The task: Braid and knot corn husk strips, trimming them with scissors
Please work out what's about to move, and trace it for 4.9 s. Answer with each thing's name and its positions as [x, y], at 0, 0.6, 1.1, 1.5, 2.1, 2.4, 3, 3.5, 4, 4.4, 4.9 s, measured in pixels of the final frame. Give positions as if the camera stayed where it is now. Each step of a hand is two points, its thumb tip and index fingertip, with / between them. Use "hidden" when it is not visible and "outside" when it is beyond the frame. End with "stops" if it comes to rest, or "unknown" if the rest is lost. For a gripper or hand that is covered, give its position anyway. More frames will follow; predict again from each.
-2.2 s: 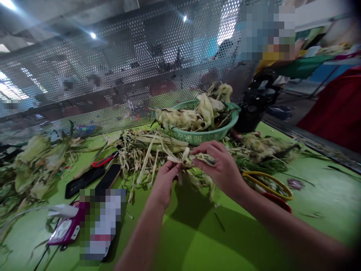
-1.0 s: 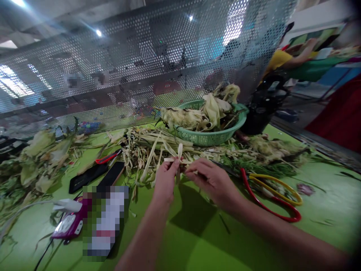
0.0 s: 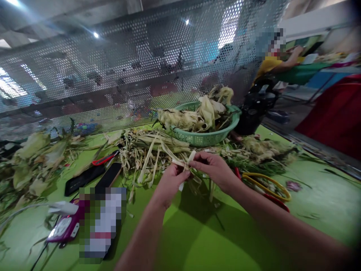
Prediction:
pale corn husk strip bundle: [187, 165] [193, 167] [186, 165] [177, 163] [183, 164] stops
left hand: [193, 171]/[192, 164] [201, 177]/[198, 176] [187, 166]/[187, 171] [180, 162]/[181, 164] [186, 166]/[187, 164] [189, 167]/[192, 166] [184, 170]/[185, 171] [186, 168]/[189, 165] [185, 168]/[189, 168] [184, 167]/[185, 170] [187, 170]/[187, 173]
right hand: [191, 161]/[191, 164] [193, 161]/[196, 164] [191, 162]/[193, 160] [185, 177]/[177, 178] [188, 167]/[187, 167] [190, 163]/[192, 164] [187, 173]/[185, 172] [192, 163]/[191, 159] [190, 167]/[189, 166] stops

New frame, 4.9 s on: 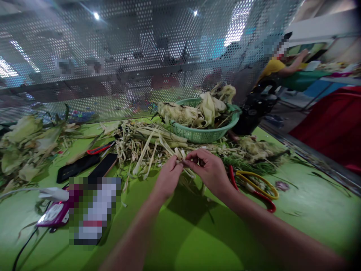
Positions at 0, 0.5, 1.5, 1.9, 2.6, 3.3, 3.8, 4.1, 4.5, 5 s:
pale corn husk strip bundle: [182, 158] [182, 155] [183, 162] [182, 166] [183, 167] [184, 162] [186, 162] [185, 162] [183, 161] [182, 164]
left hand: [184, 164]/[183, 167] [181, 159]/[183, 157] [182, 161]/[188, 165] unknown

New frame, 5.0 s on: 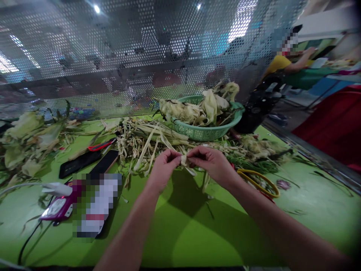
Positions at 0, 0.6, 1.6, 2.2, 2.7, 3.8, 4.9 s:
pale corn husk strip bundle: [184, 160] [185, 159] [186, 158] [186, 161] [187, 161] [184, 157] [182, 152]
left hand: [182, 157]/[182, 156] [185, 158]/[182, 155] [184, 158]/[183, 155] [184, 162]/[183, 160] [185, 162]/[184, 159] [182, 157]/[181, 156] [176, 152]/[176, 151]
right hand: [189, 158]/[188, 158] [189, 158]/[189, 157] [188, 158]/[190, 152] [186, 161]/[188, 155] [188, 161]/[189, 155] [188, 156]/[188, 149] [183, 161]/[183, 161]

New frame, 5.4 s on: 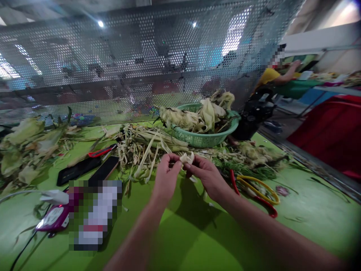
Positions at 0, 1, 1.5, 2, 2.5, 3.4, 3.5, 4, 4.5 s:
pale corn husk strip bundle: [186, 160] [188, 159] [187, 159] [188, 159] [188, 160] [181, 160] [182, 160] [189, 164] [189, 167]
left hand: [180, 162]/[180, 160] [182, 162]/[183, 162] [183, 164]/[184, 163] [183, 166]/[187, 164] [184, 164]/[185, 164] [177, 164]/[178, 163] [177, 164]/[177, 164] [183, 167]/[184, 170] [187, 170]/[188, 172]
right hand: [185, 165]/[185, 164] [188, 164]/[184, 163] [189, 162]/[189, 164] [190, 164]/[188, 164] [191, 164]/[189, 164] [187, 163]/[192, 169] [188, 164]/[192, 169] [196, 157]/[199, 161] [191, 163]/[189, 161]

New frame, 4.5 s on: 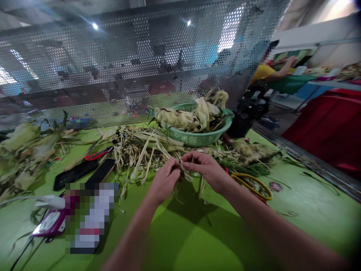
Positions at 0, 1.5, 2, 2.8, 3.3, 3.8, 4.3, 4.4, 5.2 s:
pale corn husk strip bundle: [182, 167] [180, 158] [179, 159] [184, 164] [184, 170] [192, 171] [178, 159] stops
left hand: [180, 169]/[182, 172] [179, 160]/[176, 162] [176, 159]/[173, 162] [185, 168]/[192, 167] [185, 171]/[191, 173] [191, 174]/[192, 181] [178, 163]/[179, 169] [177, 163]/[178, 169] [184, 172]/[189, 163]
right hand: [184, 163]/[182, 160] [186, 158]/[186, 166] [185, 159]/[186, 167] [187, 158]/[191, 162] [185, 163]/[184, 161] [189, 156]/[190, 156] [184, 160]/[186, 166] [183, 161]/[186, 166] [184, 165]/[185, 162]

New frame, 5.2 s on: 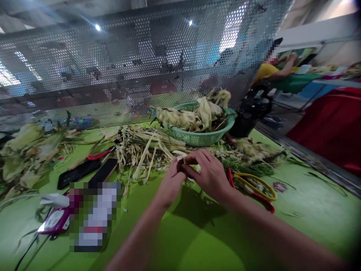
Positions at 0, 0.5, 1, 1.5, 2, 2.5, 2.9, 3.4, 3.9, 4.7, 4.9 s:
pale corn husk strip bundle: [181, 159] [180, 163] [179, 162] [188, 165] [179, 161] [179, 165] [179, 165] [178, 164] [189, 166] [189, 172] [190, 171]
left hand: [186, 171]/[192, 163] [183, 162]/[184, 167] [179, 161]/[181, 161] [188, 166]/[191, 168] [178, 159]/[182, 162] [178, 159]/[177, 165] [177, 160]/[175, 165] [177, 159]/[178, 164] [192, 168]/[193, 175] [194, 174]/[196, 181] [197, 176]/[198, 183]
right hand: [186, 164]/[187, 162] [188, 167]/[185, 170] [185, 168]/[184, 167] [189, 159]/[192, 163] [187, 157]/[187, 166] [185, 164]/[188, 169] [186, 165]/[191, 171] [187, 161]/[187, 165] [191, 158]/[194, 163] [186, 163]/[187, 164] [188, 161]/[190, 162]

